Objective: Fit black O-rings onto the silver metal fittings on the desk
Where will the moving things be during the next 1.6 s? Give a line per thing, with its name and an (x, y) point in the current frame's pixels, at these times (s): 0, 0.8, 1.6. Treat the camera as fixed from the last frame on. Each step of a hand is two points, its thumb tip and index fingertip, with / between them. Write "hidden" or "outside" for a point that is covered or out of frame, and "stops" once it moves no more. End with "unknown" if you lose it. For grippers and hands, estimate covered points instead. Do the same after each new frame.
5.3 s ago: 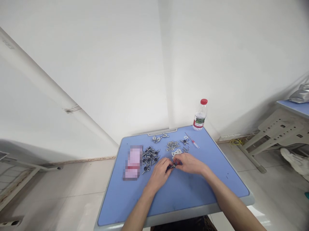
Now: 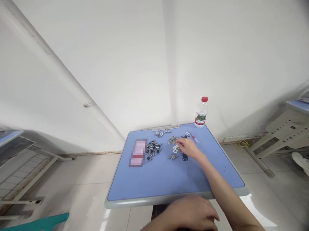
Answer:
left hand: (216, 223)/(221, 227) (164, 140)/(165, 142) (172, 148)/(174, 147)
right hand: (178, 143)/(175, 145) (170, 157)/(175, 159) (175, 149)/(174, 151)

